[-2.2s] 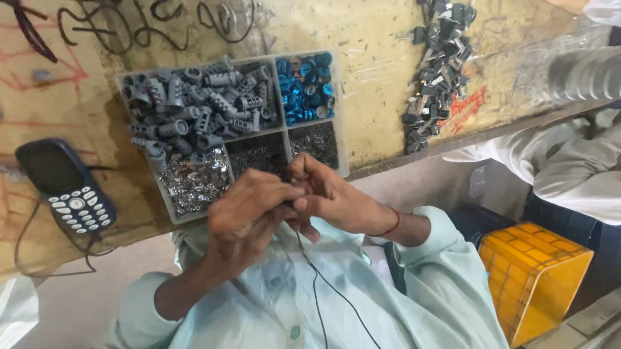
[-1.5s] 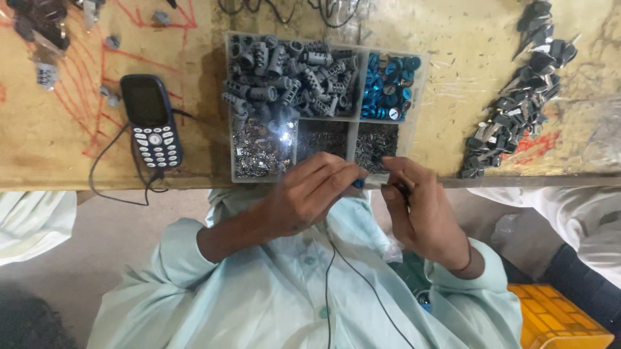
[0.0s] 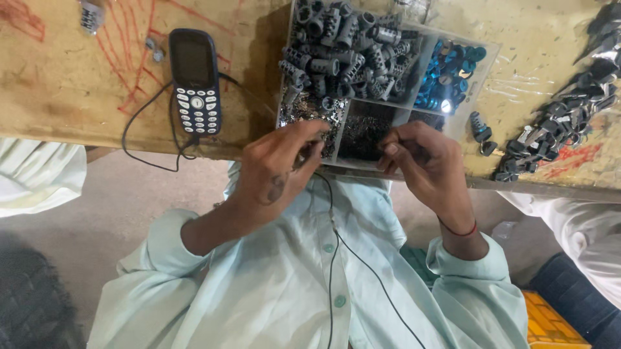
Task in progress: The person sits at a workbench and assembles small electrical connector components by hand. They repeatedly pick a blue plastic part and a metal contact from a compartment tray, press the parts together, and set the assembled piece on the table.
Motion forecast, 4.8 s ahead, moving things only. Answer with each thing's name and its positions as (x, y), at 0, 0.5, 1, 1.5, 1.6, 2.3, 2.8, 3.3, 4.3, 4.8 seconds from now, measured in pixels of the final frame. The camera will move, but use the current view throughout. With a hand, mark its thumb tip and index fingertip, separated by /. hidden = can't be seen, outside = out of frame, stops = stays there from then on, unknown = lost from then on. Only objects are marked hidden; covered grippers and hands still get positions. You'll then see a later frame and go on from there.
left hand: (315, 150)/(316, 135) (309, 153)/(311, 140) (344, 142)/(345, 125) (333, 135)/(332, 124) (359, 163)/(365, 150) (375, 179)/(381, 166) (375, 171)/(378, 161) (386, 171)/(389, 161) (385, 184)/(394, 173) (382, 180)/(390, 171)
right hand: (392, 145)/(390, 144) (381, 147)/(388, 137) (395, 136)/(384, 133) (390, 141)/(382, 142) (387, 154)/(376, 156) (392, 170)/(403, 147) (426, 148)/(429, 144) (449, 171)/(449, 165) (396, 187)/(407, 183) (394, 184)/(405, 180)

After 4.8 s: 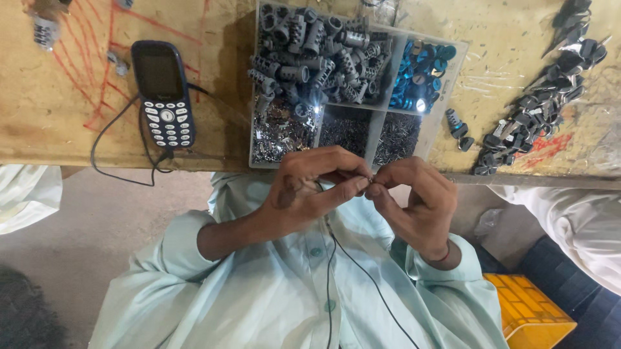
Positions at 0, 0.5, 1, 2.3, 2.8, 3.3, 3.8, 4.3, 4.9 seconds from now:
grey slotted cylinder: hidden hidden hidden (400, 40) (406, 67) (371, 172) (367, 156) (358, 170) (367, 181)
shiny blue cap: hidden hidden hidden hidden hidden hidden hidden (446, 82) (374, 183)
left hand: (359, 183)/(366, 173) (361, 184)/(367, 175) (361, 184)/(365, 174) (353, 185)/(355, 182) (356, 180)/(358, 174) (358, 180)/(352, 178) (361, 162)/(360, 150) (359, 179)/(364, 169) (356, 197)/(360, 187)
right hand: (372, 185)/(383, 181) (383, 181)/(384, 176) (385, 178)/(388, 172) (401, 44)/(409, 33) (409, 75)/(418, 63) (377, 172)/(380, 161) (368, 165)/(374, 146) (453, 74)/(446, 80) (378, 186)/(382, 164)

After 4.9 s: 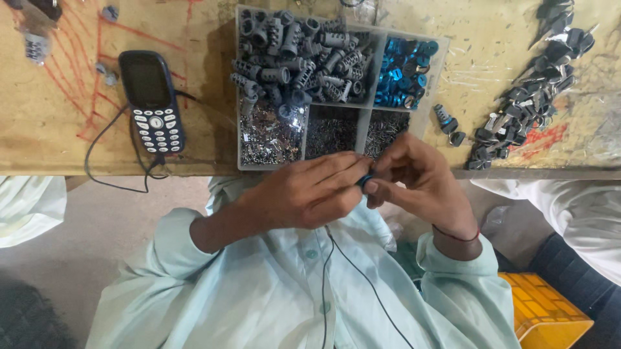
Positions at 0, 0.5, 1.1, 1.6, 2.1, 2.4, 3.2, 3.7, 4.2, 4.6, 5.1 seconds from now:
grey lock cylinder with blue cap: (442, 115) (442, 115) (367, 137) (350, 136) (344, 137) (397, 115) hidden hidden hidden hidden hidden
pair of black-headed keys: (453, 133) (453, 133) (396, 152) (370, 157) (361, 164) (414, 84) hidden hidden hidden hidden hidden
left hand: (348, 196)/(351, 185) (342, 209)/(360, 189) (360, 189)/(368, 168) (354, 191)/(360, 170) (349, 195)/(353, 169) (321, 197)/(323, 189) (294, 164)/(290, 154) (336, 157)/(340, 144) (337, 158)/(340, 146) (337, 156)/(339, 140) (334, 163)/(342, 153)
right hand: (371, 184)/(374, 162) (363, 207)/(369, 171) (406, 166)/(437, 162) (356, 196)/(381, 163) (351, 198)/(374, 168) (381, 188)/(404, 128) (347, 142)/(349, 134) (361, 147)/(356, 152) (361, 143)/(354, 152) (357, 146)/(347, 155) (359, 151)/(351, 160)

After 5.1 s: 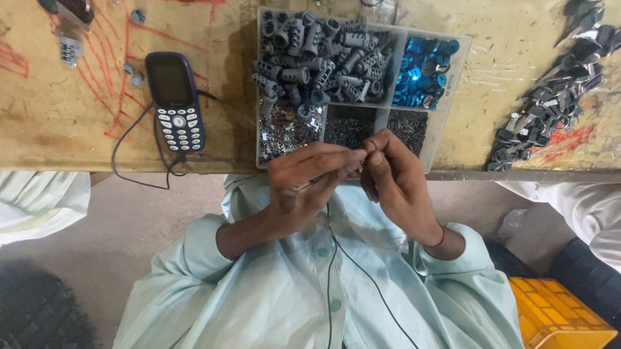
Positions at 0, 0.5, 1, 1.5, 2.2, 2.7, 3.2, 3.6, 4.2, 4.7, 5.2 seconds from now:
grey slotted cylinder: hidden hidden hidden hidden hidden (377, 92) (383, 171) (376, 188) (370, 174) (368, 178) (376, 182)
left hand: (350, 163)/(358, 153) (357, 174)/(361, 152) (355, 173)/(356, 167) (365, 170)/(370, 165) (362, 181)/(368, 170) (357, 183)/(359, 180) (369, 181)/(365, 178) (364, 197)/(354, 196) (359, 175)/(354, 171) (364, 180)/(351, 181) (361, 185)/(351, 185)
right hand: (375, 151)/(367, 160) (372, 157)/(373, 159) (400, 154)/(409, 146) (377, 170)/(383, 165) (376, 176)/(391, 169) (385, 83)/(394, 72) (388, 164)/(390, 154) (383, 182)/(381, 174) (386, 175)/(381, 167) (378, 180)/(380, 176) (381, 180)/(390, 173)

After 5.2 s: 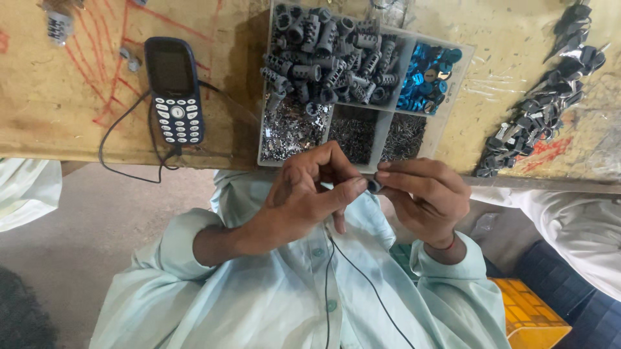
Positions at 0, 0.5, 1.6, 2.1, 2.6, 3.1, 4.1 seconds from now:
grey slotted cylinder: (374, 184) (369, 177) (371, 163) (373, 172) (346, 177) (352, 162) (360, 183)
shiny blue cap: hidden hidden (384, 163) (380, 172) (371, 168) (361, 164) (367, 184)
left hand: (361, 187)/(350, 186) (364, 186)/(366, 165) (351, 179)/(373, 170) (362, 187)/(365, 182) (349, 176)/(365, 162) (360, 164)/(370, 155) (348, 190)/(371, 169)
right hand: (378, 182)/(389, 176) (370, 202)/(383, 178) (388, 176)/(392, 148) (396, 175)/(398, 166) (364, 184)/(364, 159) outside (386, 188)/(392, 153)

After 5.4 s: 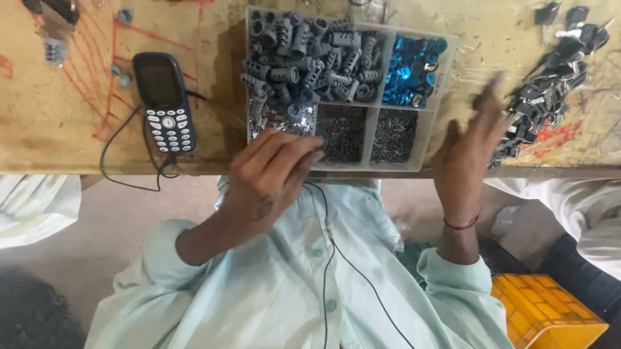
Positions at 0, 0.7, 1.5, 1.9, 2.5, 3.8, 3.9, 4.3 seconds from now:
pair of black-headed keys: (480, 102) (462, 113) stops
left hand: (321, 156)/(320, 139) (291, 155)/(285, 149) (301, 163)/(295, 154) (331, 157)/(338, 145) (344, 166)/(358, 151) (334, 171)/(345, 162) (339, 173)/(344, 139) (340, 182)/(343, 171)
right hand: (483, 133)/(523, 102) (355, 154)/(354, 144) (362, 155)/(362, 150) (366, 159)/(367, 156) (363, 161)/(355, 159) (356, 169)/(355, 159) (356, 170)/(355, 166) (356, 176)/(357, 148)

